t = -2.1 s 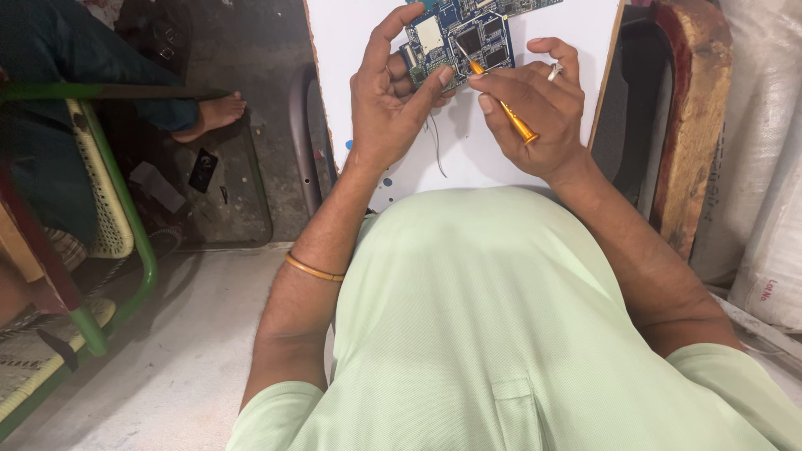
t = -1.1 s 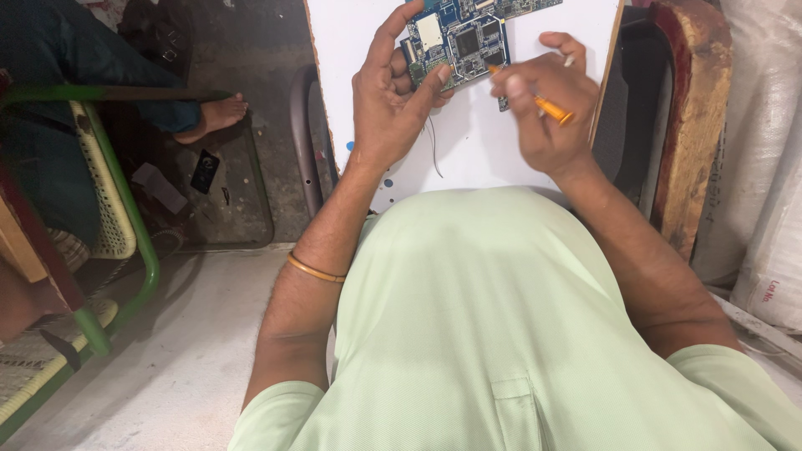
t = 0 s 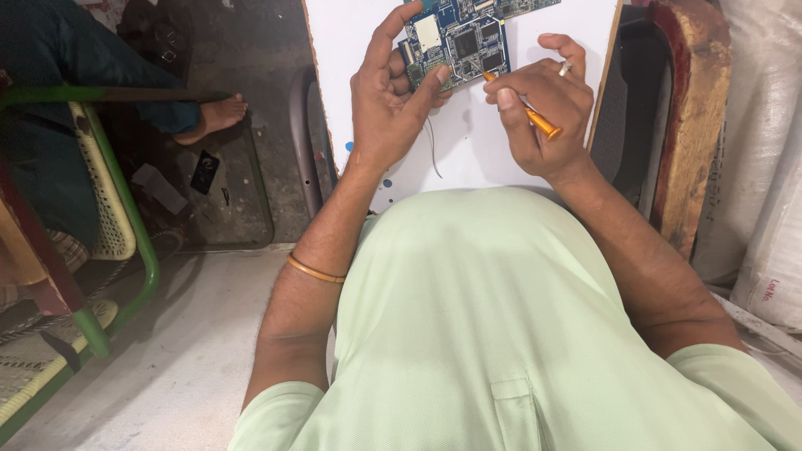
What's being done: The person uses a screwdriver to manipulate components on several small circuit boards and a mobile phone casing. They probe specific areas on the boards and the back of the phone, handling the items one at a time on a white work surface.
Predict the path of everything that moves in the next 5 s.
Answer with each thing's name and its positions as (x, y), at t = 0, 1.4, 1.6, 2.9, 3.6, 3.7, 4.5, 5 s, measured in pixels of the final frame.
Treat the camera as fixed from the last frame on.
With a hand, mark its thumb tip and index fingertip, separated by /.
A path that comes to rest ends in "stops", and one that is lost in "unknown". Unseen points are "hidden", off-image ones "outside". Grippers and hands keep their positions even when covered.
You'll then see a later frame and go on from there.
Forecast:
orange precision screwdriver: (516, 101) (508, 91) (512, 91) (520, 101) (534, 89) (535, 89) (534, 83) (548, 93)
right hand: (502, 92)/(491, 98) (488, 94)/(481, 78) (496, 82)/(485, 74) (508, 89)/(495, 95) (522, 77)/(505, 78) (522, 77)/(506, 75) (521, 69)/(503, 71) (534, 75)/(517, 73)

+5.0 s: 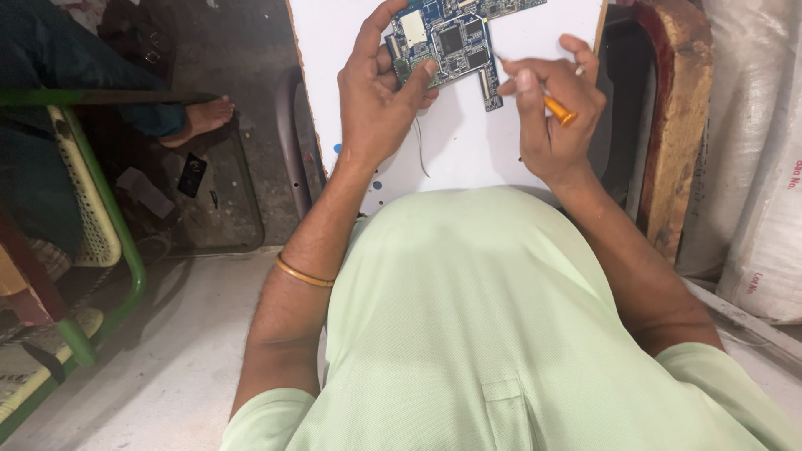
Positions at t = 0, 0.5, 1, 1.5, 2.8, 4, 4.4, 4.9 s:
blue circuit board with thin wire: (446, 40) (443, 38) (442, 38) (444, 40) (445, 43) (456, 71) stops
orange precision screwdriver: (536, 91) (512, 108) (522, 118) (529, 96) (502, 107) (524, 146) (515, 161) (502, 172)
left hand: (427, 68)/(397, 3) (426, 64)/(394, 1) (426, 63)/outside (426, 65)/(396, 1) (428, 65)/(398, 2) (471, 147)/(471, 123) (464, 149)/(456, 137) (458, 149)/(450, 137)
right hand: (522, 74)/(505, 72) (490, 94)/(483, 83) (507, 95)/(491, 99) (510, 80)/(500, 71) (487, 101)/(487, 85) (516, 158)/(517, 143) (496, 169)/(501, 171) (472, 184)/(477, 176)

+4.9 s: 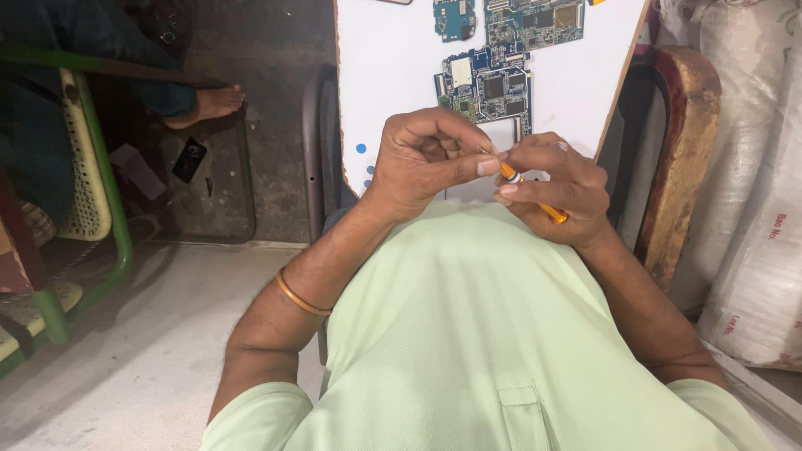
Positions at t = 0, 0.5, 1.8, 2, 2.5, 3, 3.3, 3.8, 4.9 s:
orange precision screwdriver: (526, 189) (523, 184) (500, 162) (501, 163) (499, 170) (498, 175) (496, 175) (496, 175) (492, 163)
left hand: (488, 161)/(481, 149) (482, 149)/(471, 145) (481, 135)/(477, 114) (480, 135)/(474, 115) (483, 138)/(475, 127) (482, 143)/(477, 130) (479, 142)/(474, 130) (481, 144)/(474, 128) (473, 133)/(468, 116)
right hand: (492, 197)/(503, 190) (495, 203)/(502, 183) (502, 182)/(493, 173) (503, 181)/(493, 174) (507, 177)/(493, 173) (500, 188)/(501, 170) (497, 189)/(501, 172) (499, 188)/(498, 173) (496, 183)/(503, 152)

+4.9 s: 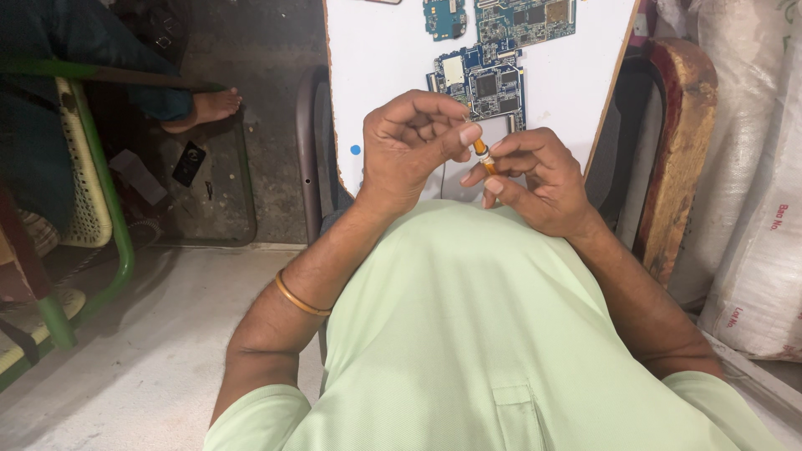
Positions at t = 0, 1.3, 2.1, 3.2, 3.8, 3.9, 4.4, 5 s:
orange precision screwdriver: (486, 160) (492, 153) (490, 154) (521, 133) (524, 137) (524, 135) (545, 118) (545, 92)
left hand: (466, 131)/(462, 113) (463, 123)/(471, 110) (467, 123)/(468, 102) (459, 110)/(459, 111) (456, 108)/(461, 137) (452, 108)/(462, 135) (445, 100)/(443, 126) (469, 130)/(442, 53)
right hand: (492, 181)/(497, 149) (506, 160)/(488, 136) (499, 165)/(485, 138) (520, 140)/(527, 127) (525, 142)/(533, 133) (524, 141)/(536, 130) (563, 132)/(572, 123) (544, 97)/(553, 83)

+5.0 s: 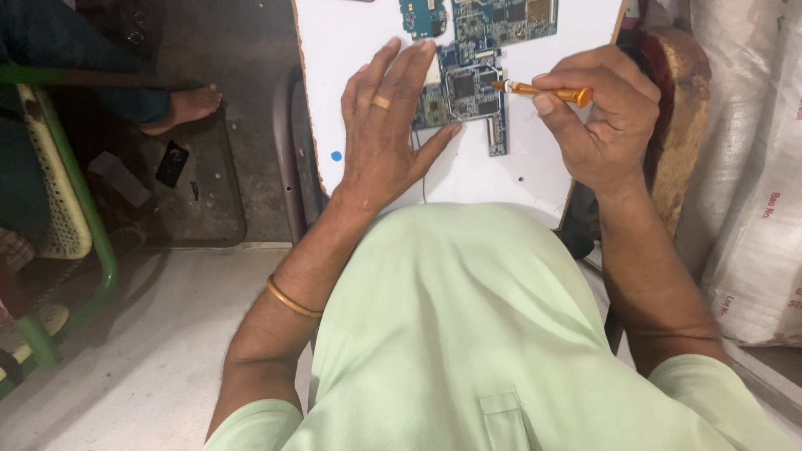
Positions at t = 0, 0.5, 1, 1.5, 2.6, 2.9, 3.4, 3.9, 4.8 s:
blue circuit board with thin wire: (459, 85) outside outside outside (459, 6) (457, 2) outside outside (452, 23)
orange precision screwdriver: (539, 91) outside outside outside outside outside outside outside outside
left hand: (459, 129)/(425, 50) (477, 38)/outside (493, 31)/outside (476, 102)/outside (475, 94)/outside (472, 90)/outside (459, 82)/outside (465, 80)/outside (394, 37)/(395, 7)
right hand: (538, 96)/(547, 82) outside outside outside outside outside outside outside outside

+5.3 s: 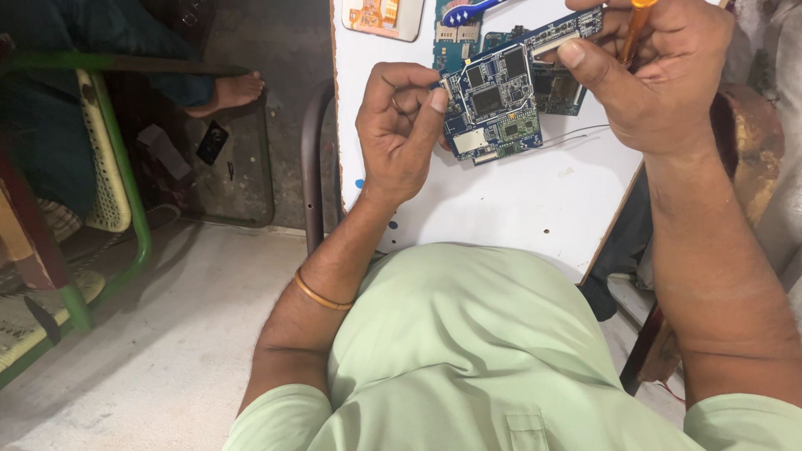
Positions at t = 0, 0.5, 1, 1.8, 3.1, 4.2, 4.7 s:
blue circuit board with thin wire: (489, 101) (509, 49) (503, 48) (498, 52) (491, 54) (512, 48) (512, 49)
orange precision screwdriver: (634, 30) (683, 13) (670, 20) (659, 27) stops
left hand: (438, 96)/(430, 79) (475, 132)/(425, 43) (472, 133)/(458, 76) (469, 125)/(453, 77) (453, 119)/(440, 91) (477, 118)/(476, 103) (481, 128)/(477, 111)
right hand: (574, 47)/(579, 26) (620, 1)/(623, 22) (616, 9)/(616, 26) (608, 15)/(612, 48) (597, 22)/(593, 36) (620, 1)/(607, 31) (619, 5)/(617, 49)

